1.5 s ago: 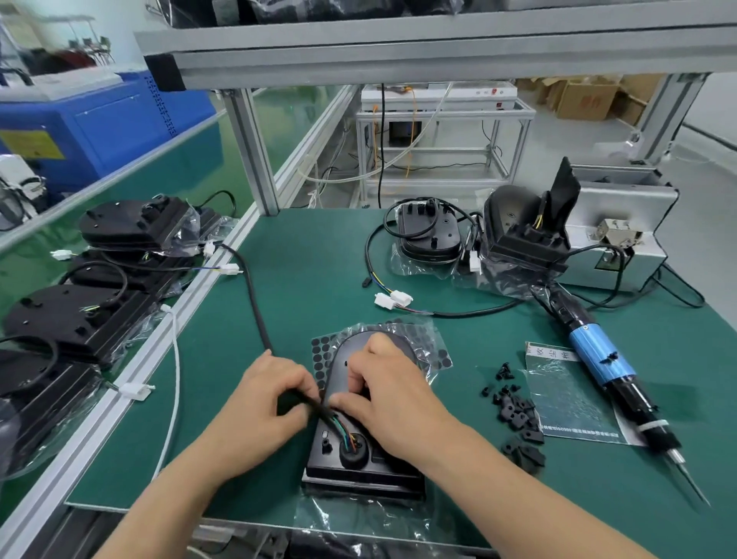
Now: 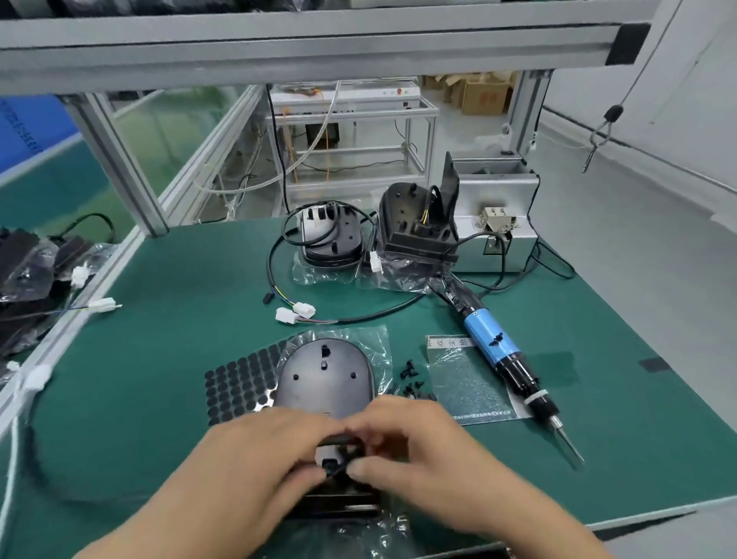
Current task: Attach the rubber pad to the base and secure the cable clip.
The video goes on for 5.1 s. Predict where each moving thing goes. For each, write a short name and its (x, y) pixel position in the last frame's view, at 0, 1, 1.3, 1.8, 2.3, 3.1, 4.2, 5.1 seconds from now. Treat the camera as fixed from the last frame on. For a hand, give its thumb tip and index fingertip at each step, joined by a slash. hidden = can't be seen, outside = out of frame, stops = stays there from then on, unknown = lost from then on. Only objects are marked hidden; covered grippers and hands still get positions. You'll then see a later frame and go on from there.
small black cable clip: hidden (416, 380) (357, 422) (356, 394) (358, 418) (344, 421) hidden hidden
left hand: (333, 468)/(339, 444) (321, 436)/(325, 436) (320, 426)/(329, 424) (339, 422)/(333, 418) (333, 417)/(338, 425) (338, 431)/(336, 435) (339, 432)/(342, 417) (334, 438)/(347, 428)
right hand: (351, 458)/(331, 436) (418, 385)/(428, 385) (364, 427)/(375, 421) (365, 402)/(366, 404) (353, 421)/(368, 415) (339, 425)/(358, 404) (400, 384)/(389, 380) (407, 366)/(402, 363)

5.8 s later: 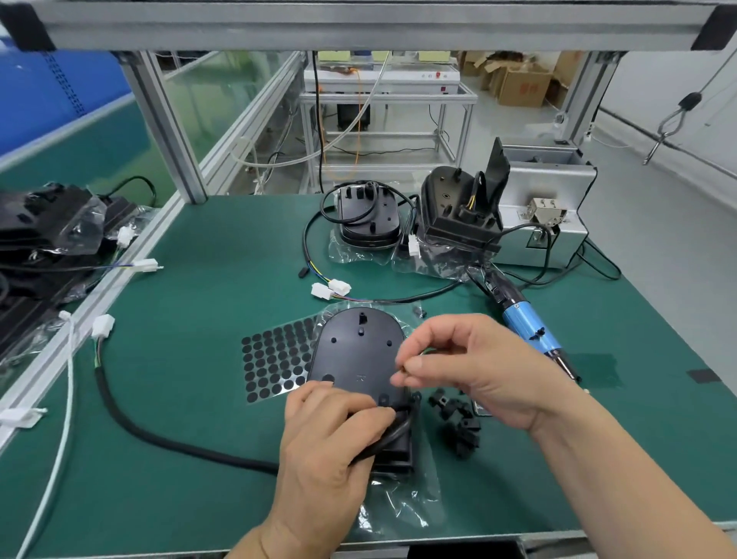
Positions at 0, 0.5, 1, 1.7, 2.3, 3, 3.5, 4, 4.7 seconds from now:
small black screw: (402, 370) (386, 394) (381, 404) (372, 426) (377, 424) (377, 417) hidden hidden hidden
left hand: (376, 415)/(386, 411) (381, 413)/(386, 410) (380, 421)/(388, 415) (360, 438)/(364, 430) (364, 452)/(370, 432) (374, 427)/(376, 426) (371, 428)/(380, 426) (376, 431)/(383, 434) (373, 435)/(379, 429)
right hand: (408, 372)/(404, 362) (392, 394)/(386, 383) (386, 404)/(384, 396) (373, 432)/(375, 426) (376, 421)/(382, 424) (381, 411)/(392, 416) (379, 414)/(394, 420) (377, 416)/(392, 428) (498, 330)/(536, 326)

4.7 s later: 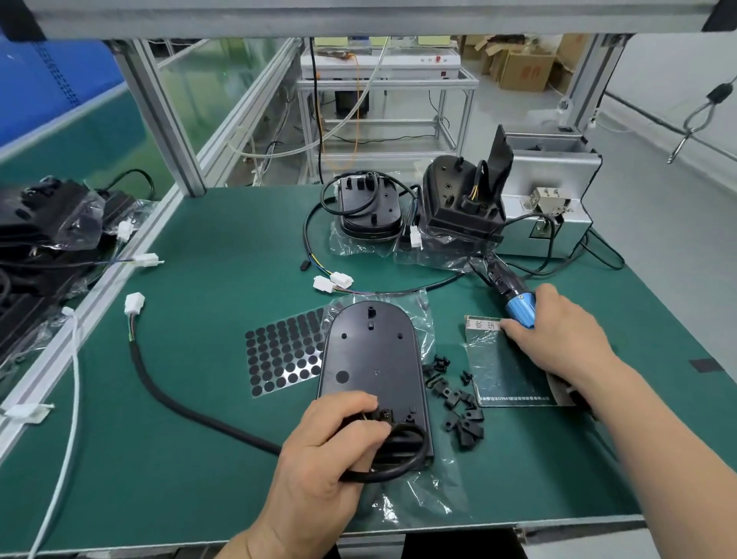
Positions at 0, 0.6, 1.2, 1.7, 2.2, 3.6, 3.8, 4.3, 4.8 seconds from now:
blue and black electric screwdriver: (539, 326) (530, 264) (470, 263) (431, 262) (441, 265) (418, 261) (407, 270) (402, 262) (417, 264)
left hand: (378, 427)/(384, 421) (378, 426)/(387, 422) (374, 428)/(385, 427) (373, 428)/(384, 422) (367, 430)/(382, 424) (358, 432)/(381, 425) (356, 432)/(381, 425) (342, 447)/(381, 429) (348, 438)/(381, 430)
right hand: (501, 321)/(538, 317) (511, 217)/(501, 223) (408, 247)/(423, 234) (368, 265)/(382, 262) (365, 271)/(384, 250) (359, 266)/(381, 262) (341, 296)/(357, 260) (337, 293)/(351, 250) (349, 293)/(367, 265)

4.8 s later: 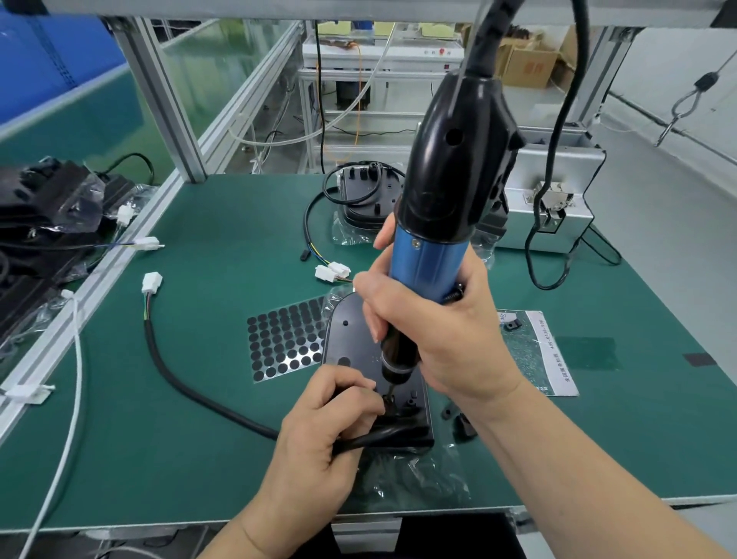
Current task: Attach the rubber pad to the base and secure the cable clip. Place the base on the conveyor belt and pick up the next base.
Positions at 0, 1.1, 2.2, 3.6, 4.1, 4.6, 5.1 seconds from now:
black plastic base with cable: (372, 369) (380, 369) (337, 318) outside outside (11, 231) (11, 231)
black plastic base with cable: (368, 198) (368, 198) (368, 198) (368, 198) (368, 198) (366, 196) (349, 180)
blue and black electric screwdriver: (432, 244) (533, 308) stops
small black cable clip: (389, 402) (389, 402) (362, 352) hidden hidden hidden hidden
left hand: (351, 422)/(384, 414) (377, 409)/(393, 412) (307, 309)/(327, 327) outside (35, 181)/(18, 173) (347, 183)/(337, 200) (348, 183)/(347, 189)
right hand: (359, 275)/(377, 249) (513, 304)/(563, 269) (352, 324)/(401, 266) (251, 228)/(247, 227) (287, 229)/(285, 223) (358, 230)/(373, 201) (357, 205)/(391, 193)

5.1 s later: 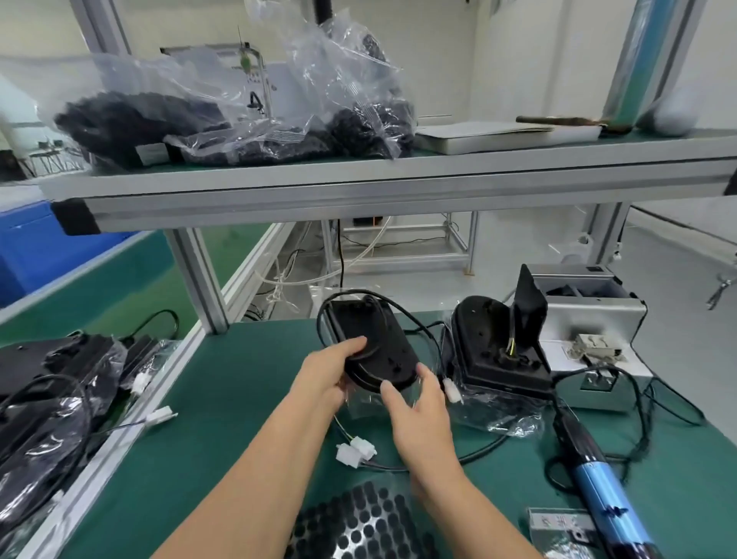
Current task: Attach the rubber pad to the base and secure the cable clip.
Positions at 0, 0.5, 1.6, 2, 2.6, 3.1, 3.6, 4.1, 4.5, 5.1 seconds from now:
black plastic base with cable: (371, 343) (348, 433) outside outside outside outside outside outside outside outside
sheet of round black rubber pads: (357, 527) (357, 527) (339, 519) (359, 517) (367, 527) (366, 531) (377, 520) (374, 521) (382, 512) (307, 556)
round black rubber pad: hidden hidden hidden hidden hidden hidden hidden hidden (409, 470) outside
left hand: (370, 342)/(368, 347) (416, 544)/outside (373, 458)/(351, 485) (405, 478)/(401, 482) (409, 487)/(409, 489) (416, 477)/(409, 475) (417, 465)/(410, 470) (419, 465)/(414, 471) (409, 459)/(403, 457) outside
right hand: (381, 380)/(416, 355) (381, 415)/(403, 376) (417, 459)/(419, 468) (437, 491)/(425, 459) (420, 493)/(420, 488) (423, 493)/(426, 495) (428, 480)/(426, 463) (422, 476)/(424, 475) (413, 467)/(413, 479) outside

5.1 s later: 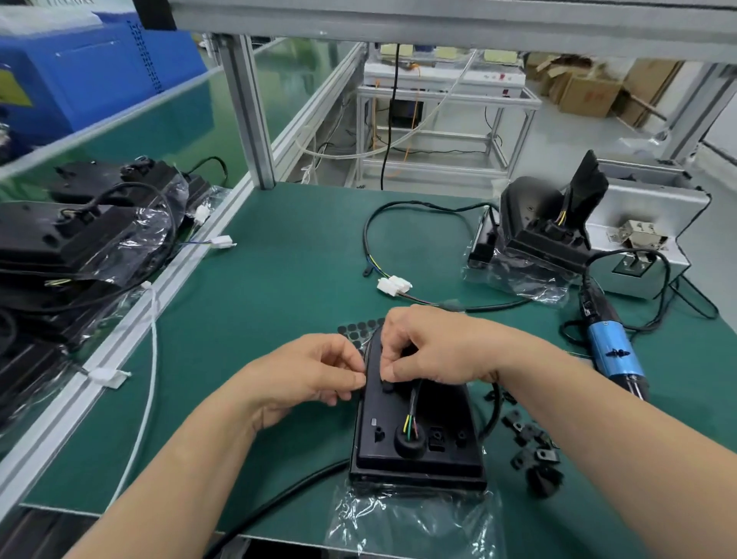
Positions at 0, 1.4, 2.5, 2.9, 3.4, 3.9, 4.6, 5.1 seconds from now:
small black cable clip: hidden hidden hidden hidden hidden (510, 420) (485, 409) (450, 419)
left hand: (364, 387)/(361, 374) (384, 395)/(367, 373) (383, 384)/(363, 372) (390, 380)/(379, 344) (397, 384)/(360, 375) (432, 397)/(423, 399) (423, 420)/(464, 400) (433, 419)/(479, 391)
right hand: (383, 375)/(384, 382) (380, 381)/(387, 385) (395, 338)/(397, 346) (469, 342)/(470, 351) (527, 375)/(523, 374) (499, 424)/(517, 406) (481, 417)/(489, 410) (457, 416)/(460, 412)

